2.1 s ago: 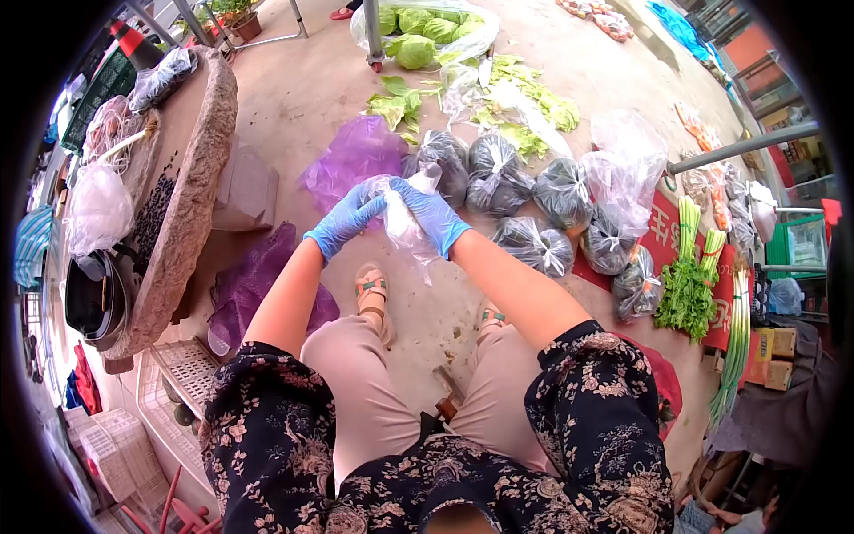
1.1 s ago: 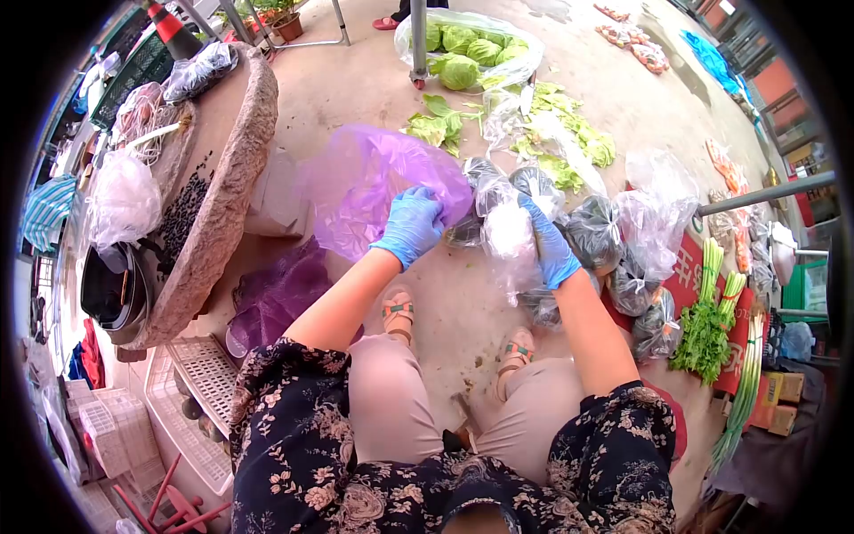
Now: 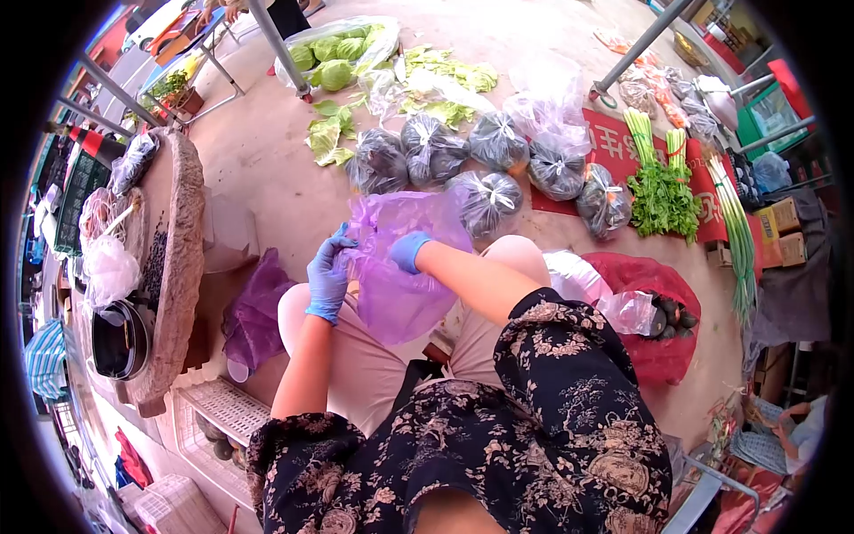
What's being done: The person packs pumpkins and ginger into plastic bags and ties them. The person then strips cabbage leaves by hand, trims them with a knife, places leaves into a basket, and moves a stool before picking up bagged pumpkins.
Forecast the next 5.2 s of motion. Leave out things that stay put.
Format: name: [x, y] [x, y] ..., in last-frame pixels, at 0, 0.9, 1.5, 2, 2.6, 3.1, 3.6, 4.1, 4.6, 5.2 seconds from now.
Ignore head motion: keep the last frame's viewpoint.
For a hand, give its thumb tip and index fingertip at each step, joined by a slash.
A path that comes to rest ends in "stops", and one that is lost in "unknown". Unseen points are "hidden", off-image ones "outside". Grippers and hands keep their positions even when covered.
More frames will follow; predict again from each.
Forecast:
purple plastic bag: [407, 260] [379, 197] [300, 229] [209, 433] outside [300, 527] [344, 532] [246, 493] [219, 379] [336, 180]
crumpled clear plastic wad: [396, 225] [386, 197] hidden hidden hidden hidden hidden hidden hidden hidden
left hand: [346, 255]/[349, 246] [346, 239]/[338, 197] [328, 220]/[316, 218] [262, 443]/[240, 454] [292, 526]/[274, 527] [302, 514]/[268, 525] [327, 519]/[319, 522] [248, 499]/[237, 503] [206, 411]/[204, 391] [346, 195]/[339, 184]
right hand: [399, 269]/[399, 260] [402, 170]/[401, 169] [324, 231]/[327, 224] [249, 431]/[239, 424] [294, 522]/[286, 520] [301, 507]/[296, 513] [324, 522]/[312, 518] [246, 503]/[238, 496] [246, 407]/[225, 384] [345, 204]/[342, 191]

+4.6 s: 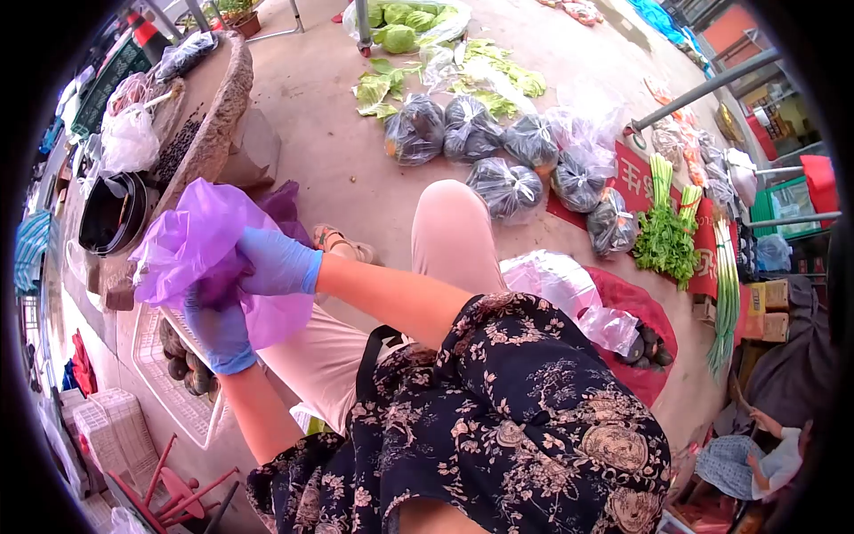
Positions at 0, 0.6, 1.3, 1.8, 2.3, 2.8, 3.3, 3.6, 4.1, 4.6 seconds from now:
purple plastic bag: [220, 254] [409, 103] [342, 101] [351, 83] [358, 62] [368, 60] [375, 39] [388, 39] [391, 45] [395, 50]
long clear plastic bag: [500, 83] [500, 83] [500, 83] [498, 76] [431, 72] [425, 75] [424, 54] [441, 48] [467, 80] [450, 88]
clear plastic bag: [435, 67] [435, 67] [435, 67] [435, 67] [435, 67] [433, 62] [430, 54] [473, 46] [481, 79] [456, 94]
left hand: [194, 281]/[201, 260] [415, 118]/[410, 108] [329, 99]/[329, 94] [335, 78]/[337, 74] [349, 65]/[348, 54] [367, 74]/[362, 62] [362, 37]/[362, 27] [370, 39]/[368, 26] [371, 45]/[387, 30] [388, 52]/[392, 40]
right hand: [242, 287]/[227, 256] [409, 127]/[410, 115] [477, 95]/[482, 94] [488, 89]/[499, 88] [445, 87]/[441, 90] [424, 77]/[435, 64] [440, 53]/[442, 51] [473, 41]/[477, 40] [484, 71]/[499, 76] [458, 107]/[464, 97]

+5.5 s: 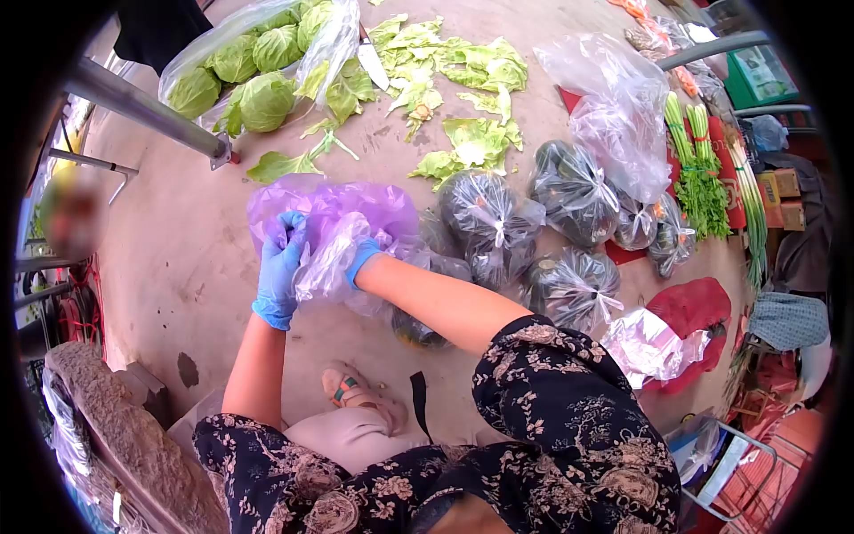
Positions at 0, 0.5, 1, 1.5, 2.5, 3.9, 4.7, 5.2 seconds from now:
purple plastic bag: [334, 224] [319, 231] [269, 235] [173, 245] [168, 270] stops
long clear plastic bag: [336, 264] [358, 229] [273, 240] hidden hidden hidden hidden hidden
clear plastic bag: [336, 256] [362, 226] [273, 233] hidden hidden hidden hidden hidden
tied bag of dark pumpkins: [424, 300] [424, 300] [424, 300] [424, 300] [424, 300] [424, 300] [413, 280] [404, 288]
bunch of cabbage leaves: [283, 167] [283, 167] [283, 167] [283, 167] [283, 167] [296, 230] [288, 230] [245, 231]
left hand: [306, 226]/[305, 223] [342, 259]/[323, 222] [199, 234]/[203, 223] [150, 294]/[151, 286] [210, 298]/[203, 310] [319, 256]/[310, 226] [282, 240]/[273, 226] [245, 243]/[247, 226]
right hand: [336, 266]/[331, 254] [339, 246]/[336, 227] [290, 265]/[277, 238] [383, 232]/[393, 223] [358, 244]/[360, 230] [310, 253]/[316, 237] [377, 272]/[384, 270] [379, 285]/[391, 287]

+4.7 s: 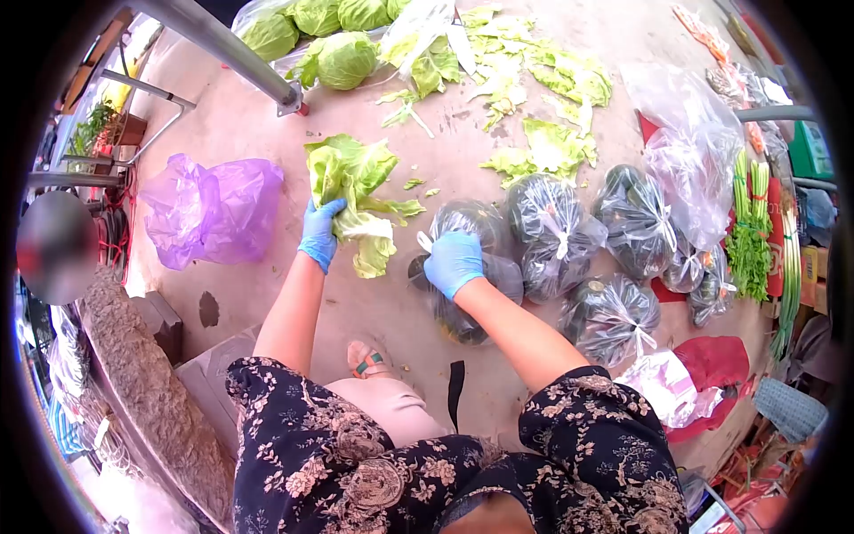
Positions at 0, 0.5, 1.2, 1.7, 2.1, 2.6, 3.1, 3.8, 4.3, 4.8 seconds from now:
tied bag of dark pumpkins: [467, 271] [456, 278] [342, 247] stops
tied bag of green-orange pumpkins: [552, 234] [552, 234] [552, 234] [552, 234] [552, 234] [552, 234] [552, 234] [553, 229] [487, 185] [404, 154]
bunch of cabbage leaves: [358, 194] [324, 180] [229, 190] [285, 145] [270, 180] [352, 149] [407, 149] [462, 168] [346, 134] [318, 143]
small white cabbage scrap: hidden hidden hidden [410, 298] [440, 200] [472, 100] hidden hidden hidden hidden
small green leaf scrap: hidden [408, 206] [408, 206] [408, 206] [409, 184] hidden hidden hidden hidden hidden
green and white tie strip: [406, 112] [406, 112] [406, 112] [406, 112] [406, 112] [467, 109] [530, 111] [510, 105] stops
left hand: [343, 202]/[336, 185] [306, 197]/[311, 180] [210, 211]/[219, 185] [268, 159]/[280, 137] [256, 198]/[264, 181] [337, 156]/[345, 150] [398, 150]/[408, 146] [452, 170]/[456, 163] [333, 134]/[343, 123] [304, 154]/[316, 139]
right hand: [436, 256]/[443, 255] [439, 270]/[448, 275] [280, 230]/[289, 231] [429, 291]/[420, 294] [400, 204]/[396, 210] [384, 113]/[390, 100] [547, 120]/[541, 121] [572, 238]/[573, 237] [497, 176]/[500, 176] [394, 143]/[403, 143]

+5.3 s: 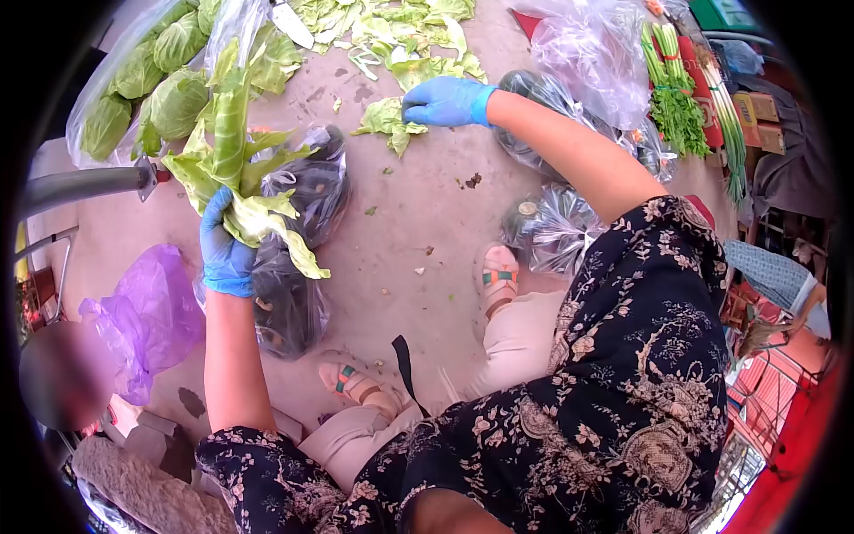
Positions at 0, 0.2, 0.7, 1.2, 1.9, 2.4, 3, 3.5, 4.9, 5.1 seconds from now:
bunch of cabbage leaves: [240, 174] [302, 151] [393, 124] [340, 126] [177, 129] [192, 123] [343, 70] [327, 66] [351, 93] [352, 99]
left hand: [224, 198]/[234, 173] [279, 164]/[292, 138] [380, 123]/[385, 115] [332, 135]/[340, 122] [158, 144]/[176, 119] [185, 141]/[193, 125] [326, 75]/[321, 72] [275, 84]/[304, 66] [327, 103]/[321, 99] [327, 109]/[318, 103]
right hand: [408, 118]/[411, 116] [495, 154]/[489, 155] [470, 138]/[460, 128] [419, 231]/[405, 232] [297, 39]/[299, 42] [261, 87]/[266, 78] outside [351, 54]/[365, 49] [404, 36]/[401, 23] [408, 18]/[403, 12]

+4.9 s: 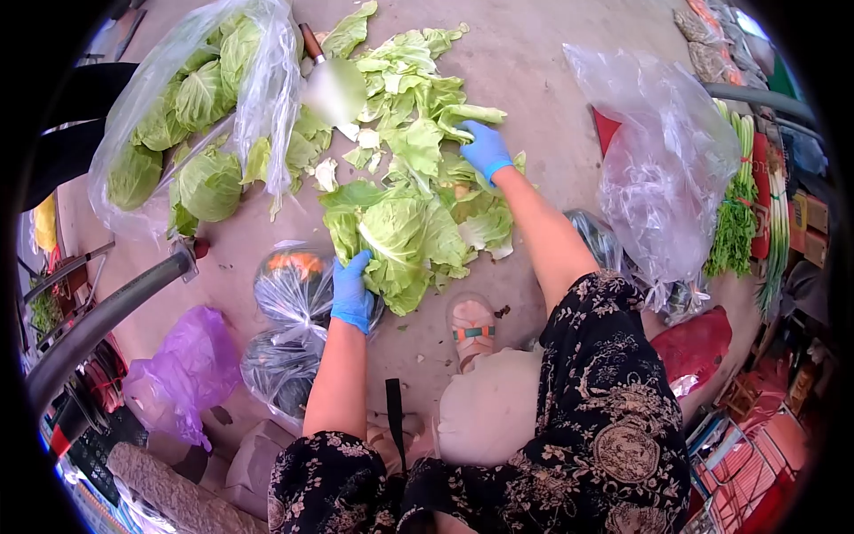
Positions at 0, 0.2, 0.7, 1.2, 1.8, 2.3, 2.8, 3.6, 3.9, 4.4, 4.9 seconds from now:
bunch of cabbage leaves: [394, 238] [394, 245] [370, 240] [384, 244] [360, 255] [367, 261] [335, 280] [353, 269] [347, 281] [341, 291] [332, 301]
left hand: [368, 254]/[362, 235] [367, 260]/[359, 240] [369, 274]/[359, 244] [372, 264]/[354, 242] [352, 279]/[353, 242] [355, 273]/[342, 251] [324, 298]/[310, 277] [349, 289]/[334, 263] [334, 289]/[334, 270] [333, 292]/[333, 276] [319, 323]/[310, 303]
right hand: [462, 147]/[461, 125] [466, 158]/[462, 137] [383, 295]/[378, 247] [417, 142]/[443, 129] [387, 279]/[373, 255] [469, 211]/[483, 200] [379, 230]/[414, 169] [360, 223]/[362, 196] [313, 296]/[317, 239] [320, 300]/[309, 276] [324, 211]/[343, 156]

